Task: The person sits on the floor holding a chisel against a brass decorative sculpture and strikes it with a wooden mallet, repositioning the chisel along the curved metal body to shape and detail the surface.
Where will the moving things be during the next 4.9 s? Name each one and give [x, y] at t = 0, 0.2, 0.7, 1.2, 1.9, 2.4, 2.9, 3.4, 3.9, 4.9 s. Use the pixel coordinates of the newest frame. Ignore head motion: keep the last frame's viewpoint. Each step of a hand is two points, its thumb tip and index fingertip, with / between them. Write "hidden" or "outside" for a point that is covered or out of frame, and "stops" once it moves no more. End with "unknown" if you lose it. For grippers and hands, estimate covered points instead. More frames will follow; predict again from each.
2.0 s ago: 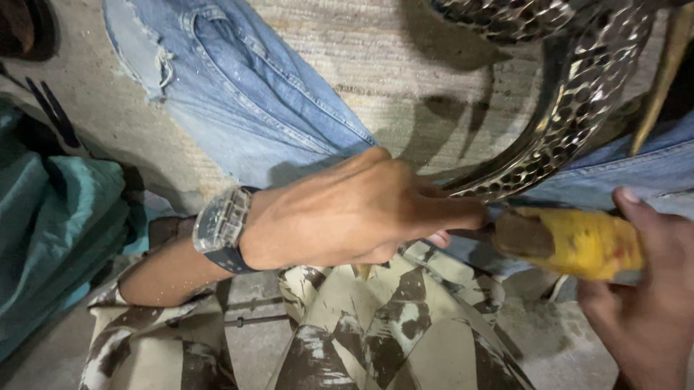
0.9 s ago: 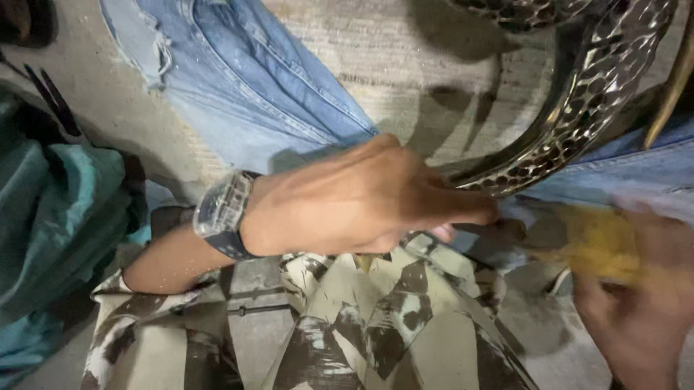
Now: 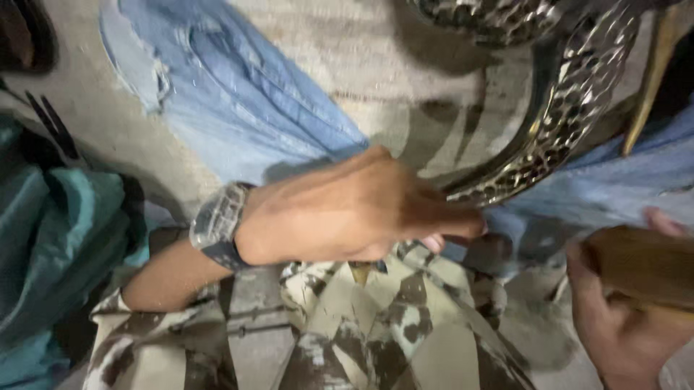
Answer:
wooden-handled chisel: [479, 246] [477, 247] [462, 234] [464, 241] [432, 251] [438, 245] [436, 236] [436, 238] [397, 263] [409, 239]
yellow taped wooden mallet: [645, 269] [644, 278] [628, 269] [644, 235] [664, 260] [659, 219] [660, 245] [573, 233] [666, 228] [555, 228]
left hand: [434, 221]/[482, 223] [444, 225]/[488, 224] [396, 218]/[458, 211] [406, 219]/[448, 223] [399, 225]/[432, 219] [381, 233]/[420, 226] [375, 229]/[412, 224] [373, 235]/[410, 226] [368, 251]/[391, 234] [366, 244]/[402, 223]
right hand: [574, 260]/[640, 232] [571, 265]/[626, 242] [644, 273]/[634, 254] [578, 251]/[619, 208] [610, 244]/[629, 243] [604, 244]/[618, 247] [603, 232]/[617, 220] [610, 243]/[623, 180] [616, 235]/[634, 240] [607, 234]/[629, 233]

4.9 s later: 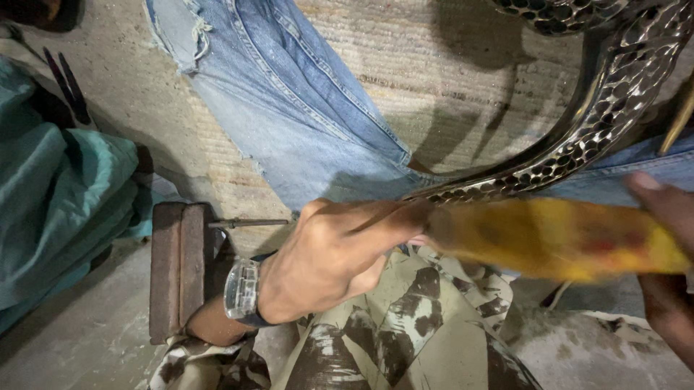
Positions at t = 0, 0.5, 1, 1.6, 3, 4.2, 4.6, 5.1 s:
wooden-handled chisel: [432, 230] [402, 264] [403, 245] hidden [381, 248] hidden [379, 238] [323, 242]
yellow taped wooden mallet: [564, 238] [671, 214] [613, 209] [541, 243] [543, 230] [541, 246] [538, 228] [509, 239]
left hand: [384, 233]/[428, 212] [391, 251]/[407, 241] [369, 253]/[395, 227] [366, 247]/[382, 219] [366, 252]/[381, 219] [368, 256]/[376, 226] [366, 249]/[377, 225] [365, 250]/[379, 225]
right hand: [617, 248]/[638, 248] [618, 248]/[637, 246] [537, 200]/[544, 190] [601, 239]/[604, 225] [570, 220]/[554, 203] [579, 222]/[541, 201] [592, 234]/[550, 209] [618, 238]/[578, 193]

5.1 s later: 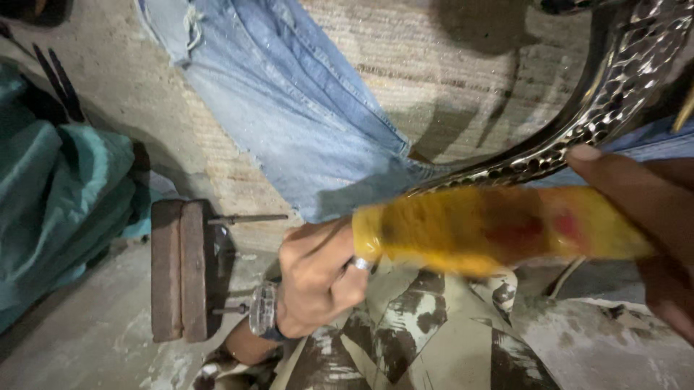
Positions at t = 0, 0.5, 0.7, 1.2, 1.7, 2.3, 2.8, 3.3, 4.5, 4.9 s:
wooden-handled chisel: [321, 236] [242, 244] [162, 175] [278, 190] [361, 122] [367, 112] [341, 233] [336, 250] [281, 288] [303, 290]
yellow taped wooden mallet: [510, 227] outside outside outside outside outside stops
black and brass elephant sculpture: [634, 67] [634, 67] [634, 67] [634, 67] [634, 67] [634, 67] [634, 67] outside outside [493, 18]
left hand: [365, 244]/[378, 217] [300, 223]/[315, 200] [208, 189]/[171, 163] [301, 186]/[276, 165] [429, 122]/[376, 94] [446, 106]/[448, 91] [382, 232]/[373, 198] [379, 266]/[375, 234] [308, 287]/[315, 259] [320, 299]/[320, 278]
right hand: [619, 222]/[576, 178] [628, 207]/[626, 203] [661, 220]/[660, 211] [656, 232]/outside [666, 226]/outside outside unknown

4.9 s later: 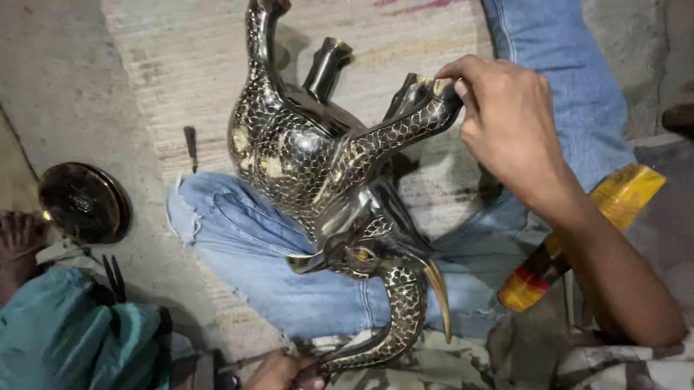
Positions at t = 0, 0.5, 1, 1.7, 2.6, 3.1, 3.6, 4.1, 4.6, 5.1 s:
wooden-handled chisel: [306, 375] [280, 332] [328, 256] [439, 195] [438, 217] [414, 222] [421, 223] [425, 238] [428, 223] [402, 217]
yellow taped wooden mallet: [564, 247] [564, 247] [564, 247] [550, 239] [542, 246] [525, 244] [528, 244] [530, 246] [525, 251] [523, 249]
left hand: [320, 379]/[320, 363] [293, 342]/[283, 335] [354, 266]/[351, 247] [420, 217]/[438, 194] [407, 222]/[429, 209] [389, 226]/[415, 218] [391, 234]/[410, 206] [400, 247]/[422, 220] [410, 237]/[415, 227] [387, 240]/[385, 212]
right hand: [463, 88]/[448, 74] [518, 142]/[524, 113] [550, 275]/[587, 274] [514, 276]/[569, 265] [507, 279]/[567, 268] [500, 280]/[554, 269] [503, 275]/[557, 257] [501, 272]/[556, 253] [502, 273]/[556, 257] [509, 282]/[549, 268]

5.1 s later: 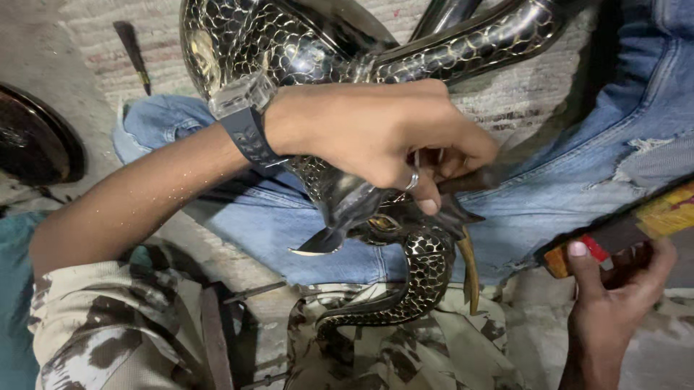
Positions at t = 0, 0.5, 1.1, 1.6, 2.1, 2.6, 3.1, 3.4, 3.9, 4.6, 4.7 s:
wooden-handled chisel: [466, 182] [468, 195] [475, 173] [352, 130] [487, 198] [450, 196] [439, 206] [444, 208] [449, 209] stops
yellow taped wooden mallet: [634, 225] [628, 222] [631, 215] [640, 211] [641, 212] [629, 257] [629, 258] [636, 280] [602, 260] [613, 264] [606, 261]
left hand: [439, 219]/[436, 172] [440, 223]/[448, 186] [448, 199]/[497, 169] [378, 150]/[394, 126] [453, 234]/[479, 208] [426, 190]/[423, 181] [414, 183]/[418, 193] [417, 180]/[413, 173] [431, 188]/[451, 194] [434, 195]/[440, 192] [434, 197]/[442, 193]
right hand: [573, 248]/[634, 234] [564, 238]/[635, 222] [559, 229]/[642, 223] [568, 234]/[639, 231] [565, 236]/[634, 231] [563, 262]/[638, 246] [540, 265]/[661, 262] [550, 257]/[603, 252] [541, 244]/[594, 224] stops

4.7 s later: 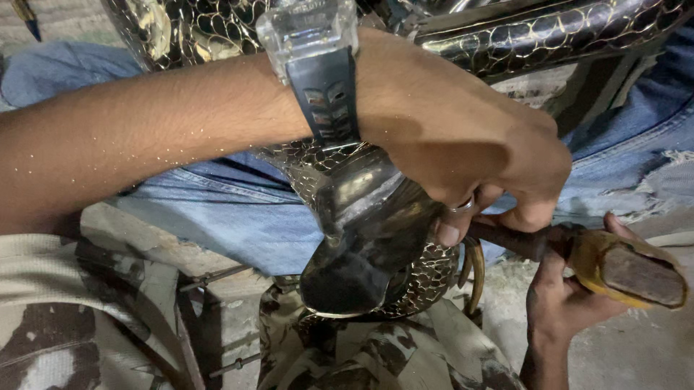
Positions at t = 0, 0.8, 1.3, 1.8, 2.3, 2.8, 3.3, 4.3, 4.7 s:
yellow taped wooden mallet: [620, 268] [626, 273] [620, 275] [630, 271] [613, 280] [621, 283] [626, 285] [579, 279] [634, 297]
left hand: [480, 220]/[489, 215] [478, 224]/[471, 210] [466, 202]/[455, 194] [485, 210]/[474, 210] [462, 204]/[468, 215] [458, 206]/[455, 210] [458, 197]/[490, 217] [458, 201]/[506, 225] [476, 211]/[514, 229]
right hand: [554, 243]/[615, 225] [560, 247]/[616, 236] [555, 244]/[610, 238] [559, 248]/[619, 241] [556, 246]/[606, 238] [546, 254]/[604, 245] [550, 249]/[609, 249] [546, 256]/[600, 254] [559, 255]/[615, 258]

